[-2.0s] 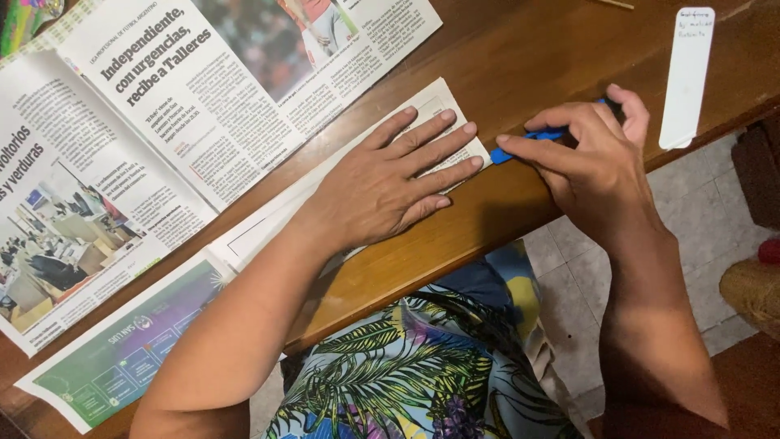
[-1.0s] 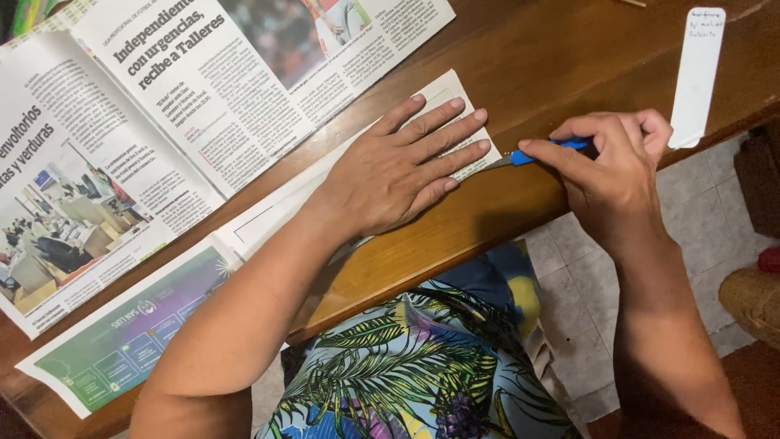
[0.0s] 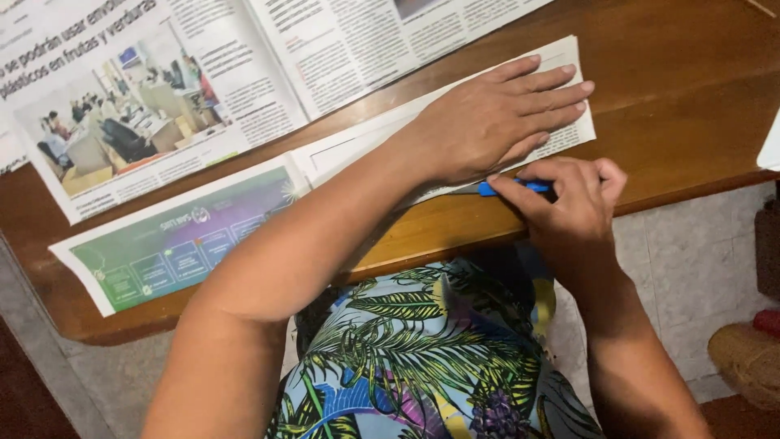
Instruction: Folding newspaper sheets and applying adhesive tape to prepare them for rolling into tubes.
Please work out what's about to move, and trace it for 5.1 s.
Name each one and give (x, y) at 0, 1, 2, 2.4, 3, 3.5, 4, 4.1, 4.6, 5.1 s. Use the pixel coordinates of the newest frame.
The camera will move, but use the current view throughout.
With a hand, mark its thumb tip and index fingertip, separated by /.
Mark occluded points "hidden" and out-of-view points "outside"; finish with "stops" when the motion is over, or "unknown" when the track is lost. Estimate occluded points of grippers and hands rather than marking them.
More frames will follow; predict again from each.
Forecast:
blue utility knife: (512, 187) (447, 190) (324, 243) (392, 224) (409, 215) (331, 250) (283, 269) (285, 266) (263, 277) (241, 283)
newspaper strip with green-purple ad and El Diario logo: (314, 177) (314, 177) (302, 197) (372, 171) (354, 177) stops
left hand: (547, 140)/(581, 112) (304, 229)/(336, 201) (310, 240)/(335, 201) (382, 207)/(411, 176) (315, 242)/(347, 212) (320, 236)/(350, 211) (297, 243)/(322, 215) (263, 255)/(288, 224) (262, 249)/(283, 220) (265, 252)/(284, 219)
right hand: (517, 179)/(494, 177) (464, 190)/(448, 181) (340, 236)/(322, 230) (418, 220)/(394, 207) (439, 207)/(414, 201) (361, 245)/(337, 237) (317, 268)/(292, 252) (320, 262)/(294, 248) (306, 264)/(274, 257) (265, 278)/(266, 263)

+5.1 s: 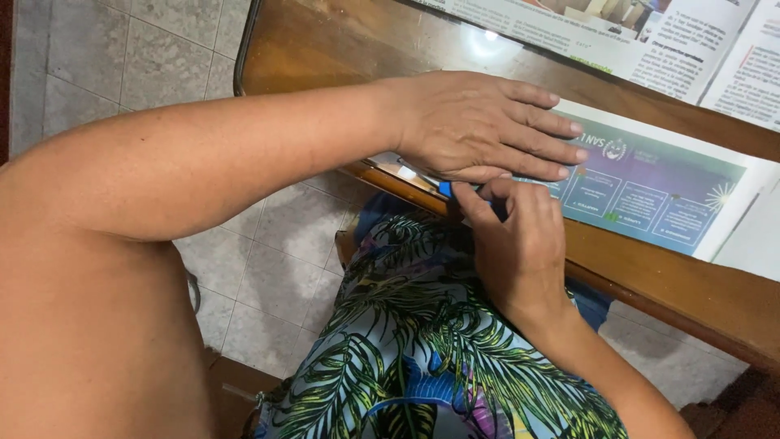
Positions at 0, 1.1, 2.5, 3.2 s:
blue utility knife: (461, 195) outside outside outside
newspaper strip with green-purple ad and El Diario logo: (729, 213) outside outside outside
newspaper strip with teal ad: hidden hidden (681, 294) (613, 198)
left hand: (514, 188)/(569, 177) (488, 195)/(528, 104) (468, 214)/(511, 209) (378, 101)/(394, 48)
right hand: (463, 204)/(481, 192) outside (714, 342)/(721, 334) outside

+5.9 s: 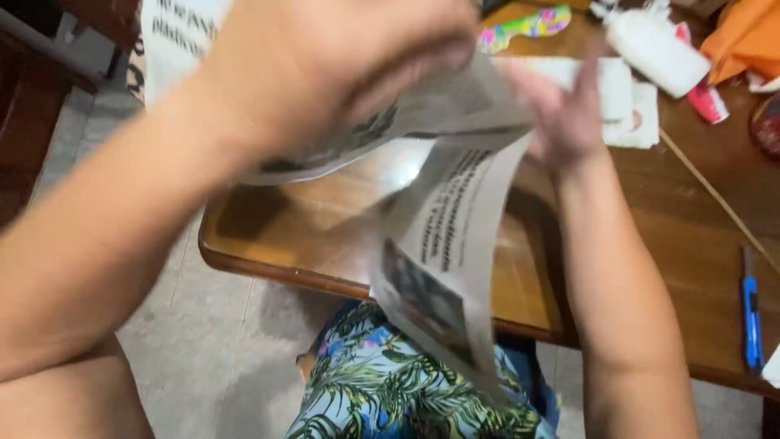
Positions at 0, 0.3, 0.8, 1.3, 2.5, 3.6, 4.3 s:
newspaper sheet with footballer photo: (408, 152) (401, 194) (471, 189) (450, 229) (469, 246) (469, 242) (475, 237)
right hand: (580, 52)/(469, 70) (520, 299)/(520, 167) (678, 262)/(674, 256) (634, 314)/(622, 305) (665, 240)/(696, 221) (663, 337)/(652, 328) (680, 275)/(693, 288)

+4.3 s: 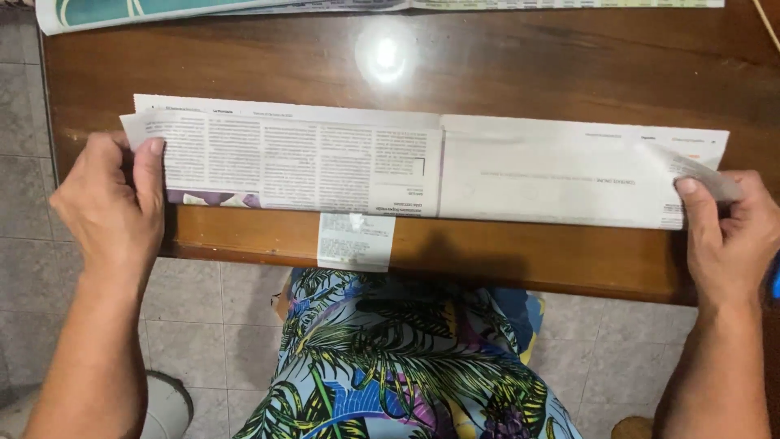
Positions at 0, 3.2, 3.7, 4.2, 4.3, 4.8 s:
newspaper sheet with footballer photo: (441, 167) (419, 155) (418, 151) (419, 159) (419, 171) (414, 166)
left hand: (148, 141)/(132, 153) (126, 132)/(118, 138) (127, 129)/(113, 133) (153, 149)/(165, 116) (164, 164)/(167, 126) (256, 154)/(136, 114)

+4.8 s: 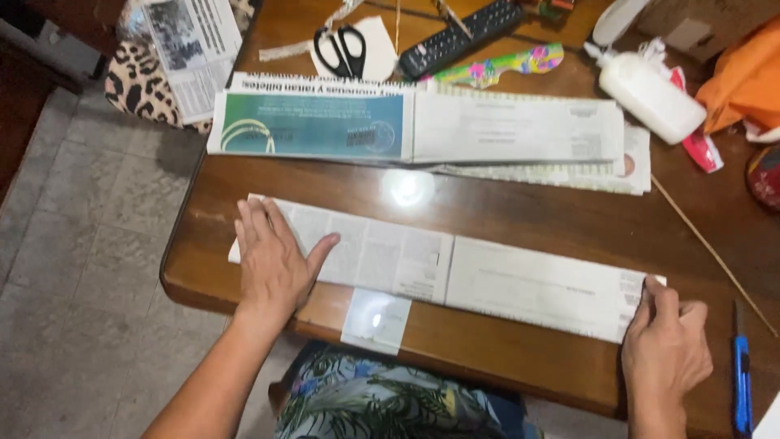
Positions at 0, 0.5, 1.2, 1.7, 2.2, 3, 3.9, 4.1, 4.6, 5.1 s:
left hand: (335, 239)/(264, 198) (328, 243)/(345, 209) (424, 294)/(411, 257) (452, 296)/(446, 242) (442, 270)/(439, 239) (452, 270)/(455, 237) (434, 294)/(459, 254) (430, 304)/(458, 260) stops
right hand: (644, 297)/(651, 284) (646, 288)/(651, 283) (646, 294)/(652, 288) (614, 300)/(619, 269) (450, 292)/(470, 241) (444, 299)/(475, 240) (440, 308)/(461, 245) (443, 306)/(461, 245) (433, 307)/(458, 243) (441, 307)/(467, 241)

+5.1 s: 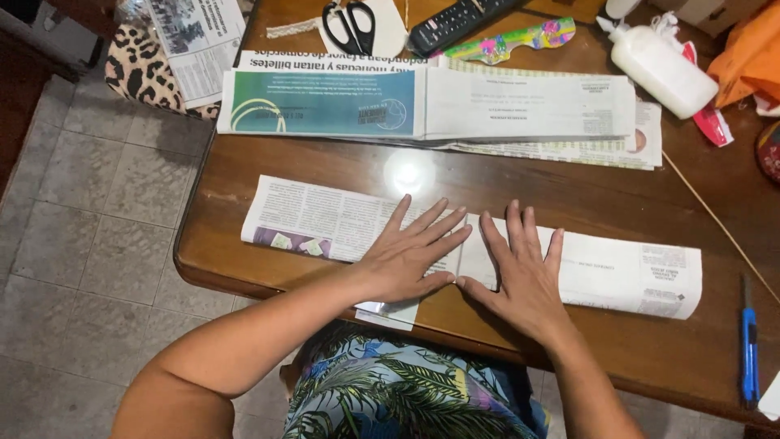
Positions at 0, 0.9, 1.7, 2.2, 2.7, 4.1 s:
left hand: (450, 278)/(471, 230) (450, 280)/(476, 229) (449, 279)/(473, 230) (447, 281)/(472, 232) (398, 269)/(416, 229) (439, 282)/(434, 279)
right hand: (457, 280)/(482, 215) (573, 301)/(593, 243) (688, 332)/(715, 284) (469, 269)/(490, 220) (449, 262)/(468, 218) (449, 265)/(470, 220)

